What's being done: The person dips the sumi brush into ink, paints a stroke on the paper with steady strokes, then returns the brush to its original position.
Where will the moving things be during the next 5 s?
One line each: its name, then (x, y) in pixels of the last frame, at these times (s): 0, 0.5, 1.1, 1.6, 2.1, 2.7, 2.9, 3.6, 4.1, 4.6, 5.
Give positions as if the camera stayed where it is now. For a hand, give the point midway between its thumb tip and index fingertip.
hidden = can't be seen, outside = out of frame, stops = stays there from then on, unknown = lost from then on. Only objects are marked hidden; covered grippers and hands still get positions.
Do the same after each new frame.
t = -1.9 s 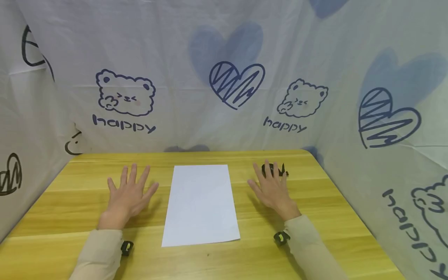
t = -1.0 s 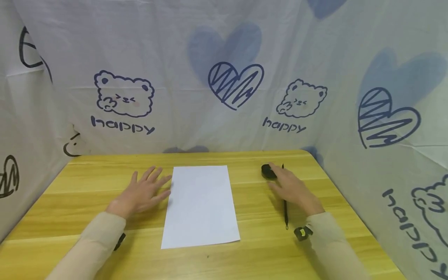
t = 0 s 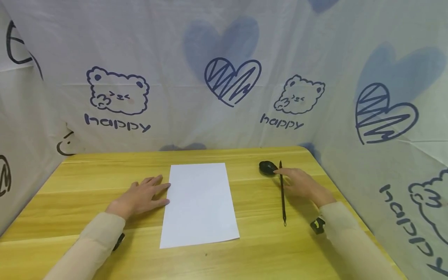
black sumi brush: (283, 194) (283, 193) (278, 193) (278, 191) (278, 176) (273, 161) (276, 154) (282, 140) stops
right hand: (275, 177) (277, 180) (274, 183) (273, 183) (273, 171) (269, 158) (270, 155) (274, 145) (273, 144) (270, 147) (271, 150)

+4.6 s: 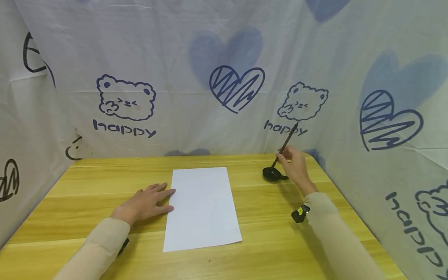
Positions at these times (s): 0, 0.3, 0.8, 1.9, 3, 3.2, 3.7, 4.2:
black sumi brush: (284, 147) (286, 148) (288, 150) (292, 147) (294, 148) (294, 148) (289, 143) (274, 141)
right hand: (273, 152) (274, 155) (277, 155) (283, 151) (285, 152) (285, 152) (279, 148) (265, 145)

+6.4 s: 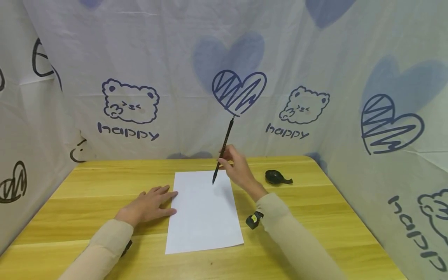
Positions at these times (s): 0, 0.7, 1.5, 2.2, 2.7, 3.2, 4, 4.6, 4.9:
black sumi brush: (223, 150) (212, 155) (203, 156) (197, 161) (195, 164) stops
right hand: (218, 156) (208, 159) (198, 162) (193, 166) (190, 169) stops

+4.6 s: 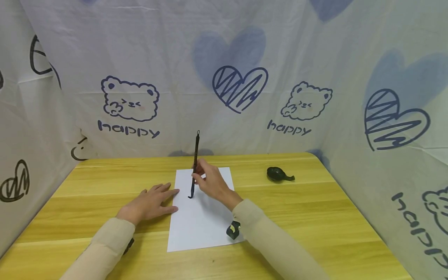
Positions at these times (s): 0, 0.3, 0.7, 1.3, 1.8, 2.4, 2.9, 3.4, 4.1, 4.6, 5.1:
black sumi brush: (195, 164) (196, 164) (197, 164) (199, 163) (202, 163) (208, 161) (214, 161) (216, 160) (215, 160) stops
right hand: (192, 170) (193, 170) (194, 170) (197, 169) (200, 168) (205, 167) (209, 167) stops

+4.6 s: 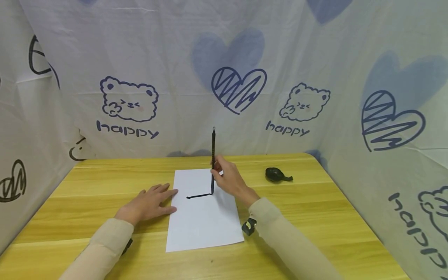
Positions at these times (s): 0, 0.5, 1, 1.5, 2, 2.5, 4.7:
black sumi brush: (213, 160) (212, 160) (206, 160) (209, 160) (211, 161) (210, 161) (281, 172)
right hand: (210, 167) (209, 166) (202, 166) (205, 166) (208, 167) (207, 167) (276, 171)

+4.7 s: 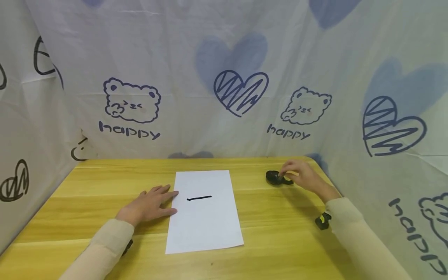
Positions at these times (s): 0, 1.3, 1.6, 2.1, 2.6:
black sumi brush: (281, 175) (285, 198) (284, 200) (283, 202) (282, 203)
right hand: (277, 174) (279, 190) stops

